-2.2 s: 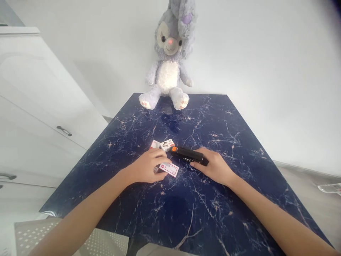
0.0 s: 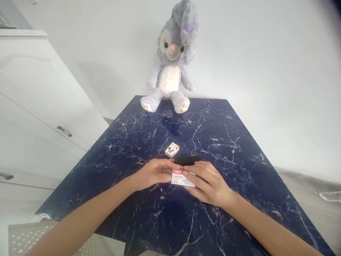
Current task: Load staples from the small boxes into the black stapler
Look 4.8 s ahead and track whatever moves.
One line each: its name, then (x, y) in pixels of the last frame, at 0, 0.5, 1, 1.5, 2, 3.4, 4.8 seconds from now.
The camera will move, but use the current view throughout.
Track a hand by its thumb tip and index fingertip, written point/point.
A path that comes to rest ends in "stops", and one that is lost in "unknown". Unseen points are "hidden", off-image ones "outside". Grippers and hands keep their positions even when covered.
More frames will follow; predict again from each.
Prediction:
red and white staple box: (182, 178) (176, 172) (169, 162) (171, 164) (173, 165) (168, 156) (176, 169)
left hand: (173, 179)/(180, 169) (169, 166)/(169, 164) (163, 157)/(163, 154) (166, 160)/(167, 158) (167, 165)/(169, 160) (163, 152)/(163, 150) (171, 171)/(171, 163)
right hand: (189, 185)/(183, 175) (189, 182)/(186, 173) (191, 175)/(187, 166) (191, 175)/(189, 174) (192, 173)/(189, 167) (205, 166)/(199, 157) (192, 180)/(189, 168)

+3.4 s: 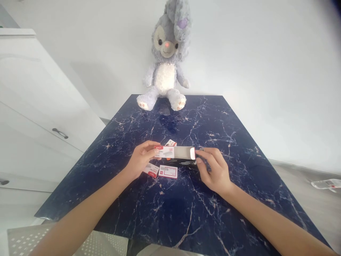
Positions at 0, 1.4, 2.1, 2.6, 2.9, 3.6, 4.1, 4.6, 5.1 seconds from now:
black stapler with orange button: (182, 162) (182, 162) (182, 162) (183, 158) (183, 157) (175, 154) stops
red and white staple box: (165, 152) (174, 164) (151, 145) (147, 148) stops
silver strip of staples: (201, 149) hidden (212, 142) (211, 147) (204, 157) (195, 157) (189, 156) stops
left hand: (160, 149)/(160, 147) (168, 167)/(169, 160) (148, 145)/(151, 144) (166, 163)/(171, 156) (166, 162)/(172, 157) (159, 155)/(162, 150) stops
right hand: (201, 160)/(196, 152) (189, 175)/(186, 163) (208, 144)/(211, 135) (204, 150)/(208, 154) (196, 163)/(197, 160) (207, 148)/(204, 153) (193, 158)/(192, 157) (191, 159)/(191, 157) (191, 160)/(191, 157)

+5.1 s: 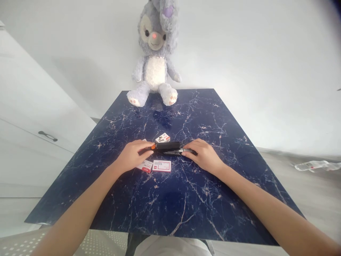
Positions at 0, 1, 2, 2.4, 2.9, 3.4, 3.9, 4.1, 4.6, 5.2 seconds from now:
black stapler with orange button: (168, 147) (167, 148) (165, 148) (166, 149) (172, 146) (176, 153) (175, 158) stops
red and white staple box: (162, 166) (162, 166) (162, 166) (162, 166) (162, 166) (161, 162) (166, 166) (162, 173) (156, 167) (158, 166)
left hand: (152, 151)/(155, 146) (153, 151)/(155, 145) (153, 152)/(156, 141) (153, 152)/(157, 143) (163, 160)/(163, 147) (159, 165)/(166, 160) (161, 176)/(170, 148) (162, 183)/(170, 148) (161, 172)/(168, 145) (150, 175)/(165, 161)
right hand: (184, 153)/(184, 150) (187, 158)/(184, 135) (179, 164)/(177, 143) (178, 166)/(176, 144) (181, 157)/(183, 133) (185, 160)/(181, 135) (184, 167)/(177, 141) stops

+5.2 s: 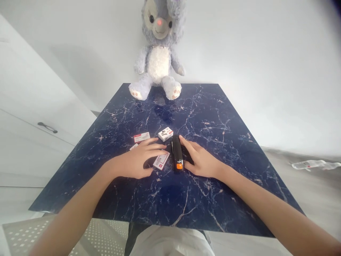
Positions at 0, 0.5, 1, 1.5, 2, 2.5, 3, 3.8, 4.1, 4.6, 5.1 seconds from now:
red and white staple box: (142, 137) (142, 137) (142, 137) (142, 137) (142, 137) (142, 137) (150, 143) (161, 151) (168, 158) stops
red and white staple box: (161, 160) (168, 162) (168, 162) hidden hidden hidden hidden hidden hidden hidden hidden
red and white staple box: (134, 147) (134, 147) (143, 155) (168, 161) (169, 161) (169, 161) (169, 161) (169, 161) hidden hidden hidden
left hand: (153, 168)/(169, 155) (165, 174)/(174, 149) (148, 159)/(147, 148) (167, 176)/(173, 147) (166, 173)/(171, 145) (160, 148)/(164, 137) (155, 141)/(156, 132) (166, 162)/(164, 145) (169, 173)/(174, 148) (165, 152)/(168, 141) (167, 133)/(171, 132)

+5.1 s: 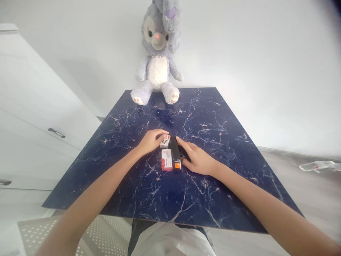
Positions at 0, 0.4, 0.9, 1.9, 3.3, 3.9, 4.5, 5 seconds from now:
black stapler with orange button: (175, 153) (175, 153) (176, 152) (192, 139) (230, 116) (231, 120) stops
red and white staple box: (167, 159) (167, 159) (167, 159) (184, 143) (222, 123) stops
small white box with black picture: (166, 141) (166, 143) (166, 145) (183, 132) (219, 115) stops
left hand: (166, 135)/(170, 134) (166, 138)/(167, 139) (160, 155)/(164, 131) (183, 155)/(187, 129) (176, 141)/(179, 134) (165, 140)/(167, 142) (160, 137)/(162, 137) (155, 133)/(163, 133)
right hand: (184, 158)/(177, 137) (184, 158)/(177, 137) (184, 158)/(178, 137) (194, 157)/(194, 125) (221, 128)/(231, 111) (200, 137)/(201, 140) (193, 137)/(198, 144) (195, 138)/(191, 135)

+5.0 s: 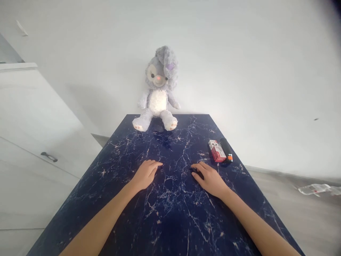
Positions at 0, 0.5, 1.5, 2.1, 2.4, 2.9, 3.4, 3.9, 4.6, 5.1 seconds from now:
black stapler with orange button: (226, 151) (226, 151) (226, 151) (226, 151) (226, 151) (226, 149) (206, 145) (143, 149) (130, 156) (160, 179)
red and white staple box: (218, 153) (218, 153) (218, 153) (218, 153) (218, 153) (218, 152) (200, 151) (138, 158) (150, 165) (161, 171)
small white box with black picture: (214, 145) (214, 145) (214, 145) (214, 145) (214, 145) (214, 145) (195, 144) (138, 148) (150, 158) (159, 165)
left hand: (156, 165)/(163, 164) (160, 168)/(162, 158) (160, 170)/(164, 167) (161, 170)/(165, 167) (160, 169)/(163, 163) (158, 170)/(161, 163) (134, 165)/(136, 161) (122, 158)/(126, 154) (125, 149)/(129, 146) (152, 170)/(156, 161)
right hand: (195, 171)/(191, 167) (194, 173)/(190, 168) (194, 175)/(191, 170) (194, 176)/(191, 172) (199, 171)/(195, 168) (228, 154)/(230, 151) (205, 148)/(205, 150) (138, 154)/(144, 155) (137, 157)/(136, 144) (166, 180)/(168, 176)

